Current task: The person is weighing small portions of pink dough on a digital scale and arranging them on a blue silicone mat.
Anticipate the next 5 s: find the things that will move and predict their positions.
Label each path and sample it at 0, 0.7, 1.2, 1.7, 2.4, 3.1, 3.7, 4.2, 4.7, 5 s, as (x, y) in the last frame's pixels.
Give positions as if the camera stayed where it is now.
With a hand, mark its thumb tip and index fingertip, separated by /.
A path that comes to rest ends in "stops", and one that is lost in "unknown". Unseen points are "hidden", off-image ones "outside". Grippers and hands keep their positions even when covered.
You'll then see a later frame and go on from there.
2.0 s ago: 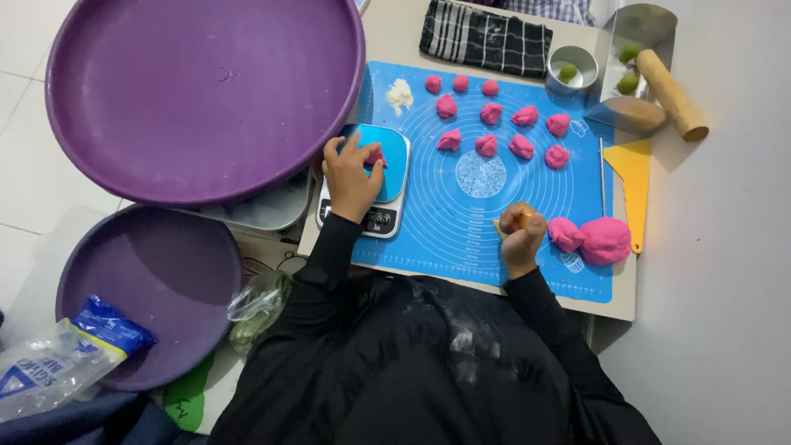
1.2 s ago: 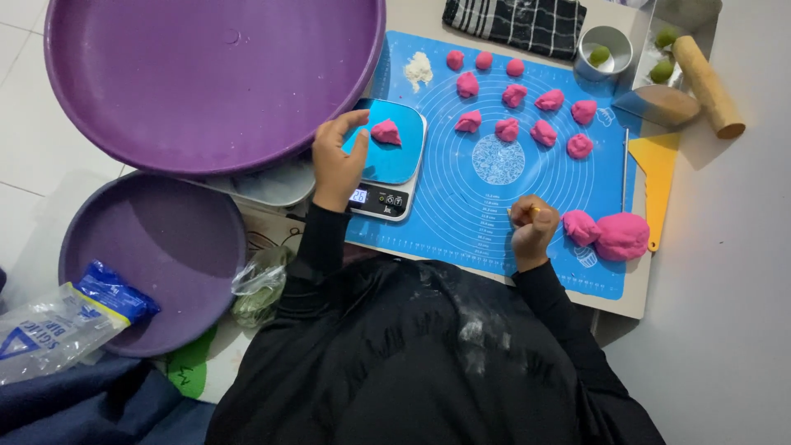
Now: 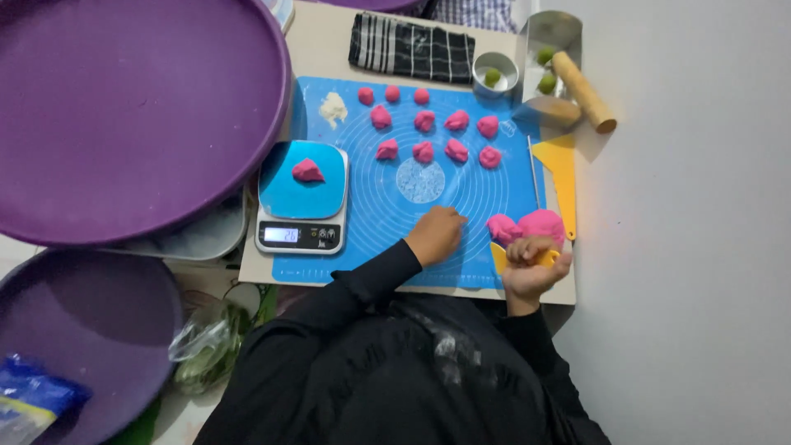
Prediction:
yellow dough scraper: (514, 257) (488, 253) (470, 237) (450, 231) (442, 226) (439, 225) (439, 229) (444, 226) (440, 224) (457, 253)
small pink dough piece: hidden (457, 234) (446, 229) hidden hidden hidden hidden hidden hidden (442, 229)
left hand: (458, 227)/(464, 227) (456, 237)/(457, 225) (443, 231)/(434, 241) (435, 234)/(429, 238) (350, 178)/(354, 177) (304, 169)/(288, 151) (254, 174)/(245, 161) (260, 175)/(253, 161) (326, 181)/(307, 156) (423, 237)/(435, 222)
right hand: (573, 255)/(533, 258) (530, 227)/(492, 244) (517, 222)/(481, 231) (485, 212)/(454, 228) (466, 209)/(439, 226) (463, 210)/(437, 228) (473, 209)/(443, 226) (477, 208)/(446, 225) (463, 212)/(436, 231) (474, 253)/(448, 260)

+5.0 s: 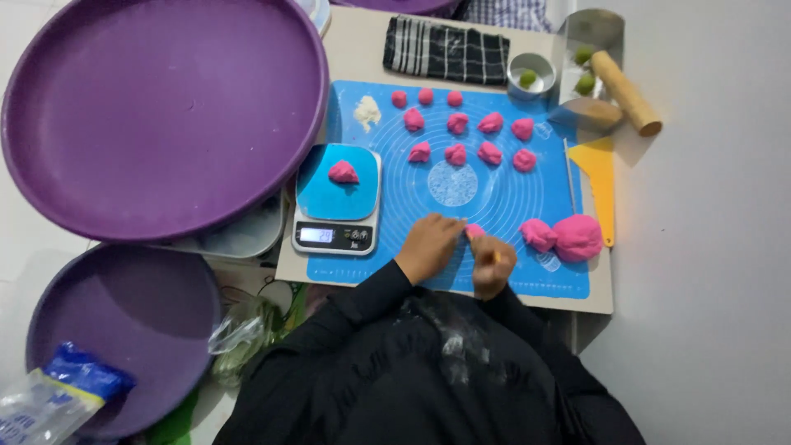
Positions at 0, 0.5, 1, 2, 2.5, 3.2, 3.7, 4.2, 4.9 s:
yellow dough scraper: (492, 257) (520, 255) (486, 242) (473, 232) (473, 231) (479, 231) (470, 231) (472, 234) (454, 231)
pink dough portion: (344, 173) (344, 173) (344, 173) (344, 173) (346, 172) (344, 172) (344, 172) (347, 170) (437, 222)
left hand: (455, 240)/(467, 225) (465, 237)/(470, 229) (464, 241)/(458, 242) (447, 230)/(444, 230) (334, 172)/(331, 169) (326, 180)/(322, 159) (290, 184)/(295, 164) (359, 184)/(339, 162) (444, 229)/(449, 202)
right hand: (511, 258)/(481, 264) (525, 254)/(506, 266) (533, 225)/(497, 241) (503, 216)/(472, 234) (498, 220)/(466, 236) (493, 223)/(466, 239) (493, 224)/(464, 239) (476, 233)/(456, 244) (429, 239)/(437, 213)

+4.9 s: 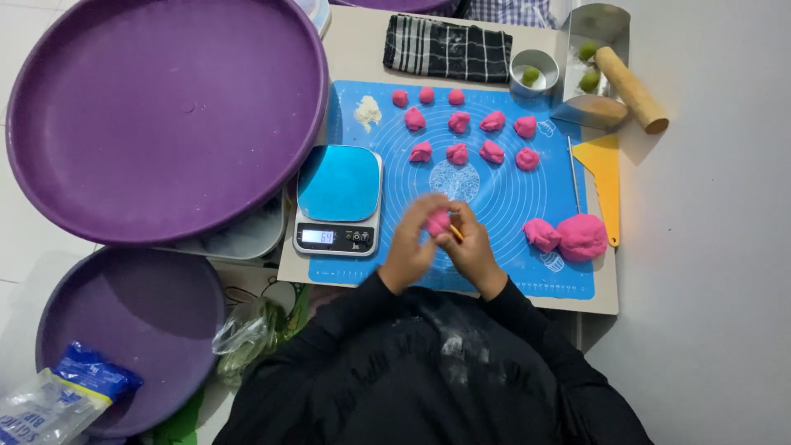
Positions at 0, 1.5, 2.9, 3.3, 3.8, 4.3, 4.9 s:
yellow dough scraper: (456, 231) (482, 237) (480, 248) (492, 247) (486, 243) (484, 244) (466, 256)
pink dough portion: (439, 222) (467, 227) (449, 232) (460, 239) (453, 242) (454, 240) (440, 239)
left hand: (445, 230)/(450, 202) (464, 252)/(462, 206) (443, 230)/(452, 218) (467, 255)/(467, 222) (453, 242)/(470, 231) (458, 248)/(468, 220) (451, 238)/(455, 219)
right hand: (430, 240)/(438, 213) (465, 228)/(451, 216) (451, 236)/(448, 233) (465, 232)/(465, 241) (455, 236)/(461, 222) (456, 230)/(458, 239) (443, 243)/(444, 245)

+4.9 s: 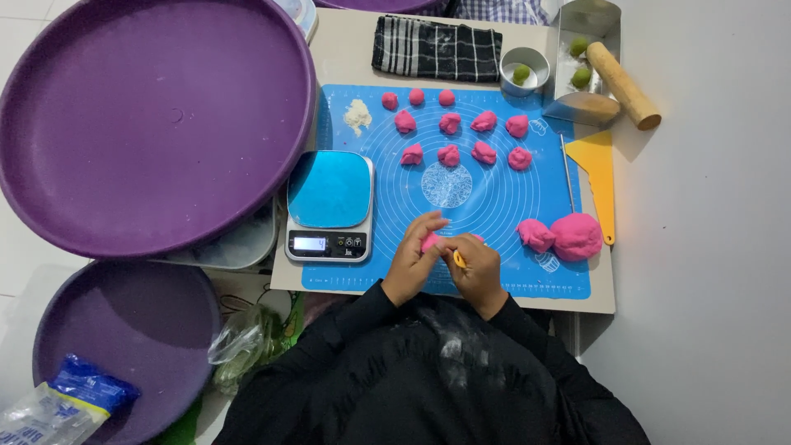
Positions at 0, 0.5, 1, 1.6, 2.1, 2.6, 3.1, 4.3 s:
yellow dough scraper: (459, 260) (473, 250) (472, 254) (535, 208) (559, 205) (508, 259) (494, 244) (473, 263)
pink dough portion: (431, 244) (440, 259) (431, 254) (514, 200) (523, 189) (528, 193) stops
small pink dough piece: (476, 239) (476, 239) (476, 239) (476, 239) (476, 239) (467, 240) (474, 237) (447, 250)
left hand: (442, 242)/(446, 222) (465, 270)/(464, 231) (422, 235)/(440, 219) (402, 227)/(417, 196) (429, 228)/(432, 209) (432, 231)/(436, 215) (436, 237)/(441, 222) (454, 264)/(459, 237)
right hand: (435, 247)/(435, 248) (437, 249)/(460, 246) (439, 249)/(448, 241) (508, 202)/(515, 201) (527, 187)/(537, 184) (458, 255)/(469, 228) (467, 244)/(479, 235) (446, 256)/(452, 250)

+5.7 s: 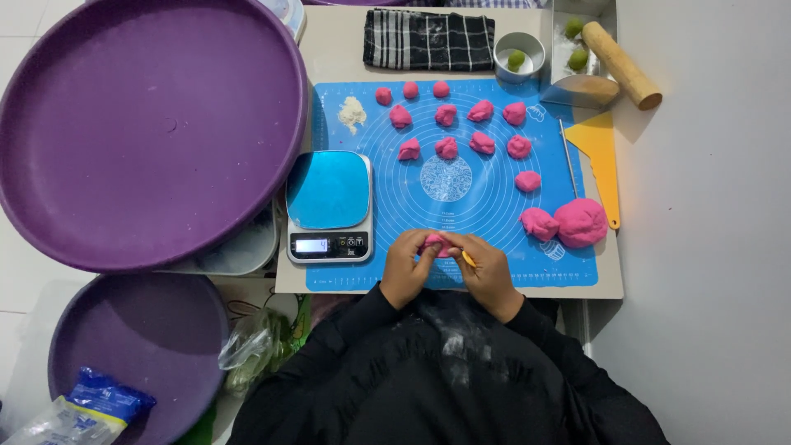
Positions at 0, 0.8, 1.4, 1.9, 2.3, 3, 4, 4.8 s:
yellow dough scraper: (470, 260) (477, 251) (487, 241) (548, 247) (552, 231) (558, 229) (481, 230) (422, 252)
small pink dough piece: (436, 244) (457, 250) (391, 227) (386, 212) (327, 187) (317, 189) (319, 186) (291, 190)
medium pink dough lump: (538, 224) (538, 224) (538, 224) (534, 220) (532, 221) (531, 222) (464, 227) (473, 229)
left hand: (441, 244)/(444, 236) (457, 262)/(461, 241) (382, 226)/(404, 218) (387, 219)/(382, 188) (330, 194)/(325, 175) (440, 245)/(442, 220) (329, 193)/(317, 173) (304, 193)/(291, 174)
right hand: (447, 246)/(440, 234) (444, 256)/(451, 233) (462, 240)/(464, 224) (520, 247)/(536, 208) (530, 232)/(538, 207) (530, 221)/(542, 212) (453, 240)/(464, 214) (384, 259)/(360, 247)

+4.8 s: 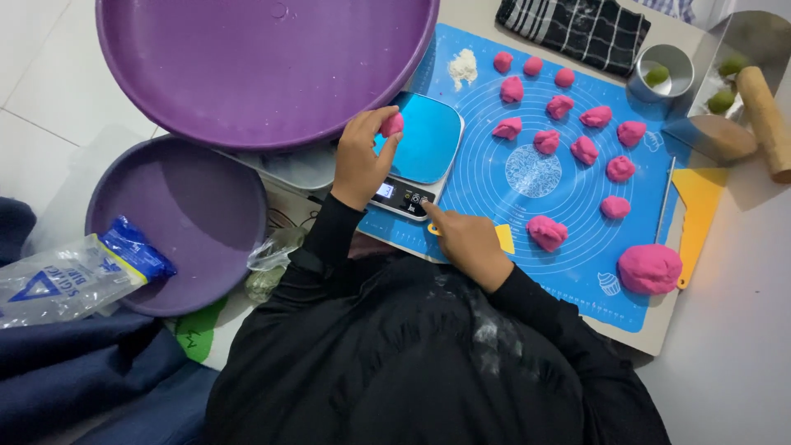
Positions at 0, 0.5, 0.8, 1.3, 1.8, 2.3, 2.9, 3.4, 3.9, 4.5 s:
yellow dough scraper: (484, 236) (486, 241) (488, 243) (553, 249) (581, 254) (561, 239) (554, 238) (560, 230) (561, 229) (542, 235)
small pink dough piece: (392, 125) (406, 128) (406, 126) (409, 134) stops
medium pink dough lump: (546, 232) (546, 232) (546, 232) (535, 234) (538, 232) (529, 236) (532, 233) (522, 237) (530, 240) (544, 230)
left hand: (401, 132)/(398, 109) (413, 138)/(413, 113) (408, 137)/(408, 113) (483, 194)/(490, 164) (538, 247)/(547, 223) (526, 241)/(525, 239) (529, 241)/(523, 239) (530, 243)/(520, 240) (523, 240)/(524, 237) (496, 187)/(505, 187)
right hand: (443, 228)/(425, 207) (443, 231)/(427, 205) (445, 229)/(440, 201) (525, 232)/(526, 218) (648, 283)/(585, 256) (607, 250)/(559, 246) (592, 239)/(551, 244) (585, 222)/(555, 240) (586, 218)/(556, 233) (609, 218)/(570, 230)

